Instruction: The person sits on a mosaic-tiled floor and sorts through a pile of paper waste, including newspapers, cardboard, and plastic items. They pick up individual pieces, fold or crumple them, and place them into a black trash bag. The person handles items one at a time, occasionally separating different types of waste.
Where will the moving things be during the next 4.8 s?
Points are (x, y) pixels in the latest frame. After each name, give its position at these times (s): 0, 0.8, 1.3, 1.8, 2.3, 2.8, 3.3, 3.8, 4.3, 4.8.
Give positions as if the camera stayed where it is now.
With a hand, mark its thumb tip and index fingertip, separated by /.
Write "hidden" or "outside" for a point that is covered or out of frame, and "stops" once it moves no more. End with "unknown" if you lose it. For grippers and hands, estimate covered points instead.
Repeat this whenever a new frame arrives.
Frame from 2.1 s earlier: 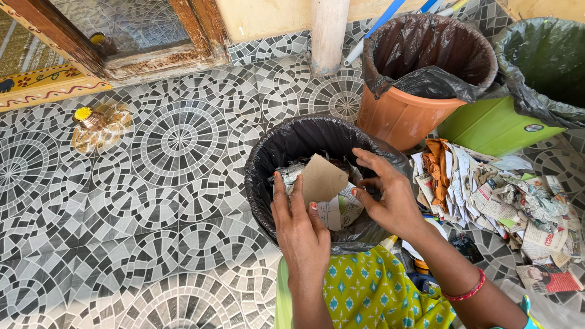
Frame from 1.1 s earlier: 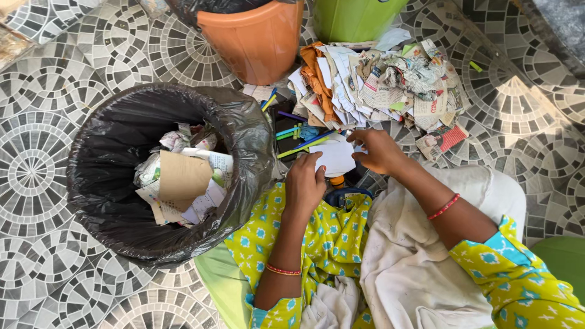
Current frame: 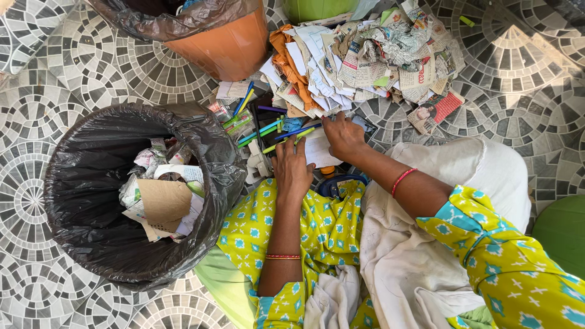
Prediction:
white paper slip: (320, 148) (317, 143) (323, 141) (283, 176) (97, 233) (165, 208) (173, 207) (184, 199) stops
left hand: (312, 168)/(302, 139) (301, 152)/(297, 143) (302, 155)/(298, 146) (239, 214)/(218, 204) (69, 288)/(25, 277) (74, 274)/(47, 259) (68, 277)/(43, 261) (86, 259)/(57, 244) (160, 240)/(146, 217) (289, 139)/(288, 127)
right hand: (336, 145)/(328, 123) (329, 132)/(327, 120) (331, 123)/(331, 109) (305, 132)/(300, 114) (119, 203)/(89, 166) (197, 203)/(176, 215) (199, 198)/(185, 209) (165, 189)/(125, 202) (283, 134)/(257, 129) (316, 146)/(304, 134)

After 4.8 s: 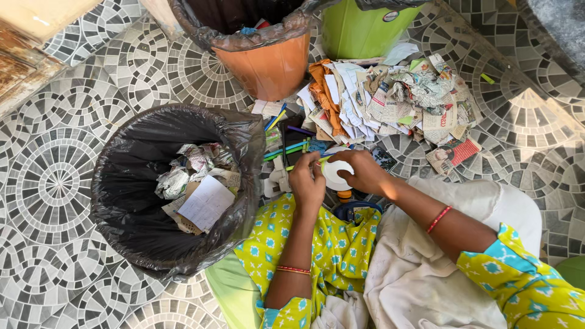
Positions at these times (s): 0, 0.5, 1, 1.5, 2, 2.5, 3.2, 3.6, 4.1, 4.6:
crumpled blue scrap: (318, 146) (318, 146) (317, 149) (334, 140) (349, 110) (355, 101) (273, 78) stops
orange bin with black liner: (256, 41) (256, 41) (256, 41) (256, 41) (253, 1) (262, 24) (280, 56) (275, 26) outside (281, 15)
left hand: (317, 163)/(318, 152) (321, 162)/(312, 143) (317, 156)/(310, 141) (330, 143)/(329, 136) (317, 18)/outside (330, 80)/(324, 66) (333, 121)/(334, 107) (327, 88)/(326, 69) (319, 71)/(297, 31) (303, 153)/(287, 137)
right hand: (340, 173)/(330, 161) (330, 175)/(324, 143) (330, 165)/(324, 145) (335, 149)/(335, 131) (368, 116)/(367, 100) (381, 107)/(378, 90) (370, 108)/(357, 73) (374, 107)/(363, 77) (367, 106)/(358, 80) (327, 145)/(321, 129)

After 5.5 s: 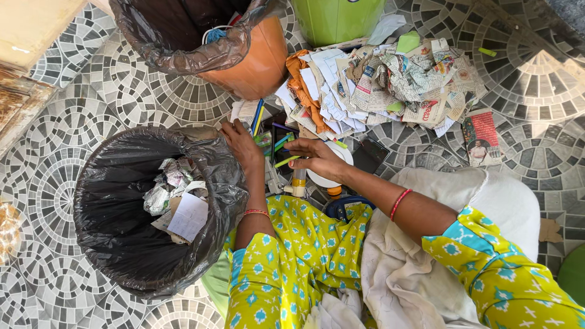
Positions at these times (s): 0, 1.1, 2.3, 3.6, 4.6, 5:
red and silver drink can: hidden (304, 95) (220, 41) stops
orange bin with black liner: (215, 38) (215, 38) (228, 61) (207, 54) (232, 92) (232, 92)
left hand: (251, 143)/(237, 121) (248, 95)/(224, 59) (279, 144)/(277, 122) (263, 96)/(234, 65) (318, 186)/(305, 175) (315, 189)/(305, 182)
right hand: (291, 166)/(286, 147) (333, 112)/(334, 79) (303, 129)/(298, 76) (319, 122)/(311, 106) (347, 163)/(345, 160) (344, 164)/(338, 158)

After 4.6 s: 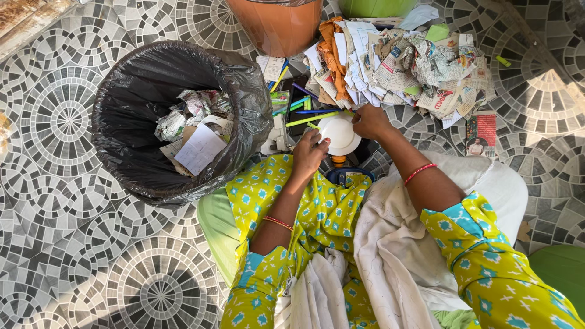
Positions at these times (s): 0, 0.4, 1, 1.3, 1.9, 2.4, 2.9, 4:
round white LED light: (338, 134) (338, 133) (337, 134) (344, 129) (394, 68) outside outside hidden
green bin with black liner: (377, 8) (377, 8) (377, 8) (377, 8) (377, 8) outside outside outside
left hand: (328, 141)/(317, 131) (325, 144)/(315, 138) (323, 140)/(322, 138) (320, 138)/(323, 137) (340, 91)/(343, 83) outside outside (420, 36)/(431, 18)
right hand: (358, 127)/(356, 124) (356, 125)/(350, 120) (345, 131)/(347, 119) (353, 124)/(353, 113) (416, 64)/(414, 46) outside outside outside

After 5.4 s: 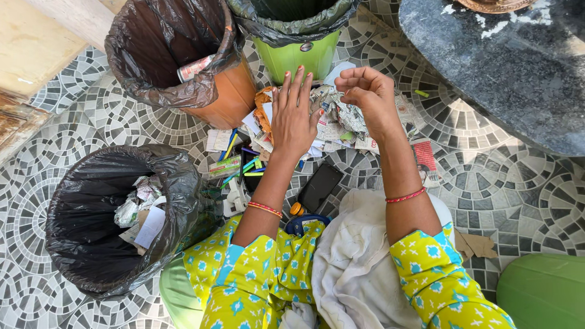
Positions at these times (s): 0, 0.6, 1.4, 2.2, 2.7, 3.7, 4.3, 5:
green and white tube: (225, 166) (225, 166) (225, 166) hidden hidden hidden (246, 230) (261, 144)
pile of newspaper and paper scraps: (334, 121) (320, 113) (295, 173) (283, 185) (285, 181) (286, 193) (282, 202) (282, 202)
light green paper scrap: (352, 83) (352, 83) (297, 141) (290, 162) (289, 164) (288, 176) (282, 181) (275, 188)
left hand: (319, 112)/(308, 75) (292, 123)/(263, 96) (283, 198)/(255, 186) (228, 151)/(210, 144) (235, 150)/(217, 137) (217, 215)/(219, 198) (226, 220)/(230, 213) (195, 159)/(181, 144)
right hand: (351, 93)/(345, 78) (345, 101)/(372, 86) (316, 171)/(320, 142) (289, 189)/(283, 148) (286, 191)/(273, 148) (294, 201)/(274, 163) (264, 228)/(248, 205) (276, 145)/(273, 137)

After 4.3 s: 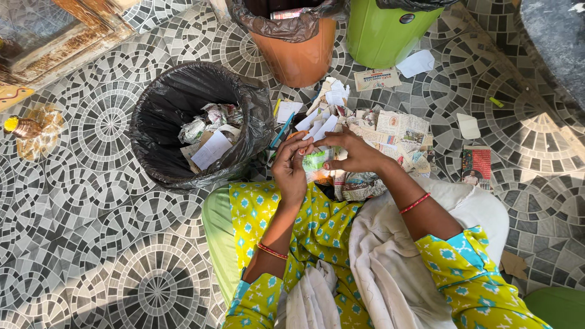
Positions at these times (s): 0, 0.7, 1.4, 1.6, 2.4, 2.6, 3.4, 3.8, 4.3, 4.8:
green and white tube: (315, 163) (355, 86) (360, 53) (343, 54) hidden hidden hidden hidden hidden hidden
orange bin with black liner: (291, 35) (291, 35) (289, 5) (302, 26) (304, 9) outside (297, 12) (294, 10) (286, 12) (286, 41)
left hand: (302, 147)/(308, 141) (304, 75)/(298, 58) (319, 72)/(322, 48) (331, 98)/(334, 80) (322, 82)/(327, 57) (318, 67)/(317, 36) (287, 31)/(292, 9) (285, 33)/(288, 24) (301, 37)/(301, 17) (351, 146)/(352, 131)
right hand: (326, 170)/(316, 147) (367, 92)/(367, 84) (379, 63)/(381, 45) (358, 64)/(359, 43) (379, 49)/(369, 32) (388, 45)/(377, 30) (399, 49)/(384, 42) (404, 47)/(389, 41) (402, 53)/(388, 47) (375, 139)/(369, 127)

